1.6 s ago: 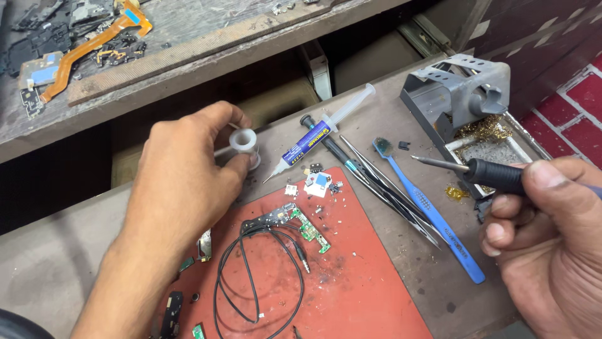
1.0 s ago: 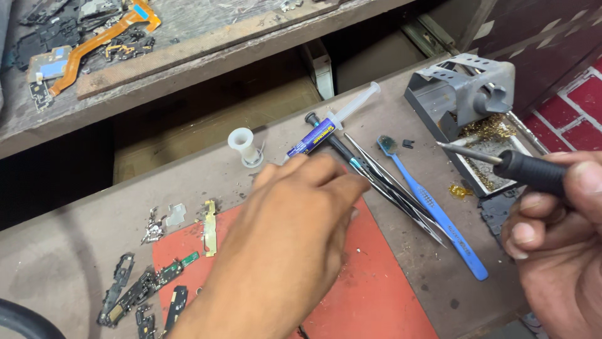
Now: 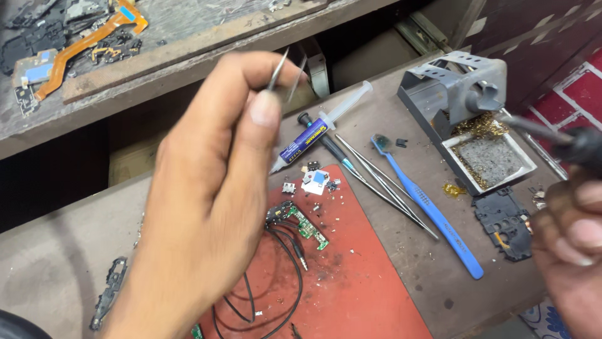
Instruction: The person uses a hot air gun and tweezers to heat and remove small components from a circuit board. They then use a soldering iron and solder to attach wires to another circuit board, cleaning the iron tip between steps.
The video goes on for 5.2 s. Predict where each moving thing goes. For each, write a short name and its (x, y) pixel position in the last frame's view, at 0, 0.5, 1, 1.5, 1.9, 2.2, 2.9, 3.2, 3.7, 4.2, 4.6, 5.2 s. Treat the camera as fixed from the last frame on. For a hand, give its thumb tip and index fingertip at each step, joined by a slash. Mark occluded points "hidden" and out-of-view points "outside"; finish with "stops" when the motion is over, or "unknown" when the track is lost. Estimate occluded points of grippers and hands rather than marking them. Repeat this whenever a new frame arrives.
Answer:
blue and black soldering iron: (585, 151) (460, 199) (415, 224) (417, 228) (410, 229) (405, 230) (383, 248) (377, 249) (376, 250) (376, 252) (379, 251) (381, 249)
metal tweezers: (282, 80) (285, 226) (281, 228) (285, 234) (286, 236) (284, 233) (287, 234) stops
left hand: (277, 118)/(287, 86) (257, 247)/(268, 217) (265, 250)/(263, 228) (274, 253)/(263, 232) (275, 254)/(267, 239) (273, 256)/(267, 236) (269, 259)/(270, 239) (271, 258)/(271, 239) (273, 260)/(272, 239) (271, 264)/(272, 242) (271, 262)/(273, 242) (272, 256)/(273, 238)
right hand: (592, 192)/(601, 209) (476, 193)/(460, 188) (404, 225)/(400, 202) (395, 230)/(394, 208) (392, 229)/(391, 208) (384, 234)/(384, 210) (356, 250)/(358, 219) (351, 257)/(351, 223) (350, 257)/(350, 223) (349, 256)/(350, 223) (348, 253)/(352, 220) (351, 252)/(356, 219)

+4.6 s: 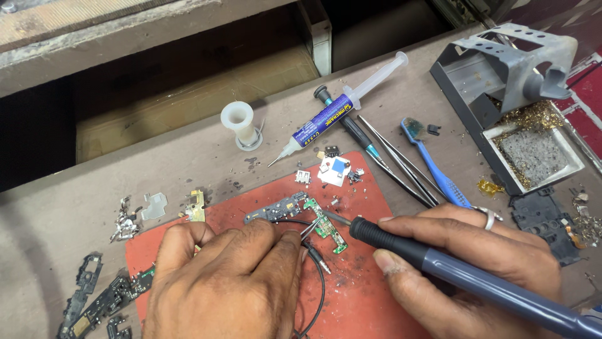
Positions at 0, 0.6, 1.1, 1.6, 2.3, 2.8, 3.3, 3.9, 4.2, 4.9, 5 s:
left hand: (291, 263)/(292, 239) (292, 256)/(292, 235) (292, 257)/(291, 236) (292, 256)/(291, 233) (290, 253)/(290, 227) (289, 254)/(289, 228) (290, 254)/(288, 232) (290, 253)/(286, 229) (288, 251)/(284, 227) stops
right hand: (381, 257)/(388, 218) (386, 255)/(394, 218) (386, 257)/(392, 218) (384, 254)/(391, 218) (386, 255)/(392, 216) (387, 254)/(392, 216) (386, 254)/(393, 215) (383, 254)/(391, 215) (384, 254)/(392, 217) (385, 252)/(394, 215) (387, 250)/(399, 212)

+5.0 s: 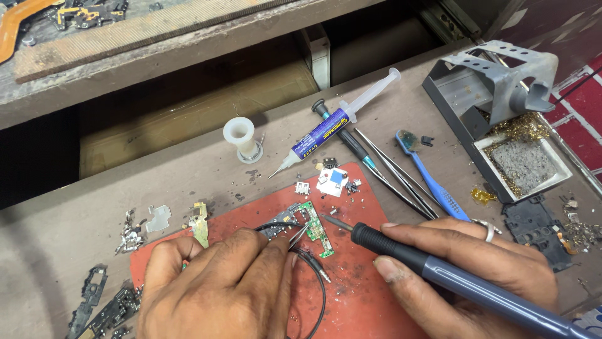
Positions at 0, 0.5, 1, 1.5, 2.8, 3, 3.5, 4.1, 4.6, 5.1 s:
metal tweezers: (297, 235) (306, 246) (301, 241) stops

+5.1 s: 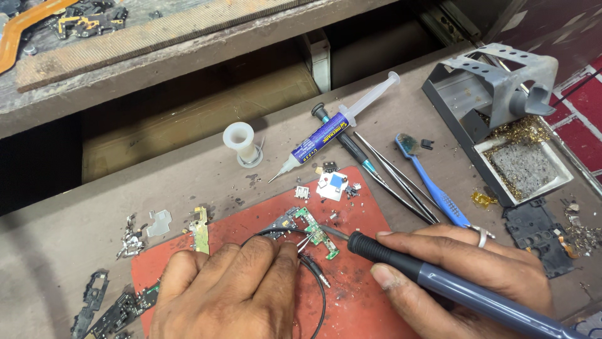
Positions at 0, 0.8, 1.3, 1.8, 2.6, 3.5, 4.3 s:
metal tweezers: (303, 243) (303, 244) (303, 244) (303, 246) (295, 238) (291, 253) (292, 245)
small green circuit board: (318, 234) (318, 234) (318, 235) (317, 236) (312, 226) (313, 247) (312, 247)
left hand: (283, 276)/(284, 245) (284, 277)/(285, 246) (282, 275)/(286, 246) (283, 271)/(283, 243) (282, 266)/(276, 235) (271, 273)/(269, 246) (272, 275)/(275, 225)
right hand: (380, 273)/(387, 234) (383, 268)/(391, 231) (382, 273)/(389, 237) (380, 274)/(386, 235) (388, 269)/(395, 231) (392, 264)/(399, 229) (391, 263)/(399, 228)

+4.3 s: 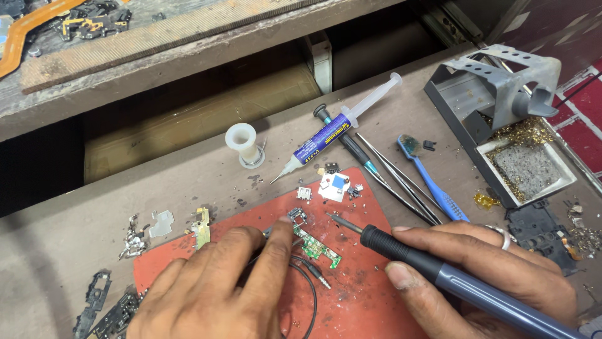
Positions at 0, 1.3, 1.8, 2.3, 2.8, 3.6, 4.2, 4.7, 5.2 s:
blue and black soldering iron: (430, 268) (426, 269) (416, 286) (417, 289) (415, 289) (415, 289) (421, 284) (418, 289) (419, 282)
left hand: (275, 275)/(278, 225) (266, 277)/(273, 236) (276, 282)/(277, 239) (276, 280)/(278, 239) (277, 281)/(279, 240) (274, 280)/(277, 235) (266, 276)/(271, 234) (261, 271)/(268, 231) (264, 282)/(268, 231)
right hand: (395, 264)/(403, 229) (389, 268)/(396, 231) (381, 284)/(384, 248) (382, 285)/(385, 251) (381, 286)/(381, 254) (382, 286)/(384, 253) (386, 282)/(389, 247) (384, 288)/(384, 253) (385, 278)/(385, 242)

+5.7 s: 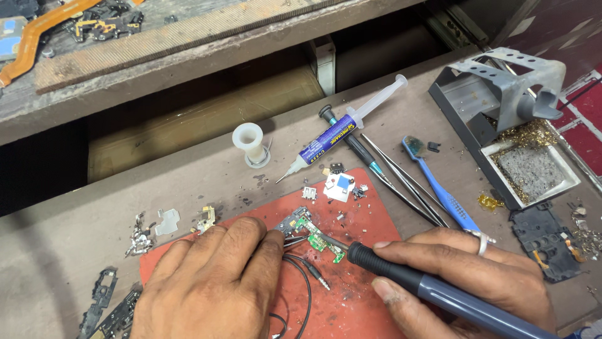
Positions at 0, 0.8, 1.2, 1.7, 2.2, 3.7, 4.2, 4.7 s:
blue and black soldering iron: (415, 282) (413, 279) (413, 275) (415, 281) (418, 287) (425, 275) (429, 270) (429, 266)
metal tweezers: (292, 242) (289, 241) (295, 245) (302, 252) (302, 252) (266, 225) (271, 256) (234, 247)
left hand: (267, 278)/(270, 231) (263, 277)/(267, 232) (270, 277)/(272, 238) (280, 280)/(284, 245) (281, 282)/(284, 245) (238, 255)/(245, 218) (254, 261)/(255, 240) (245, 275)/(238, 232)
right hand: (382, 283)/(385, 248) (382, 279)/(385, 244) (382, 282)/(388, 240) (383, 279)/(387, 246) (383, 287)/(386, 254) (392, 273)/(397, 240) (395, 269)/(400, 236) (396, 268)/(400, 230)

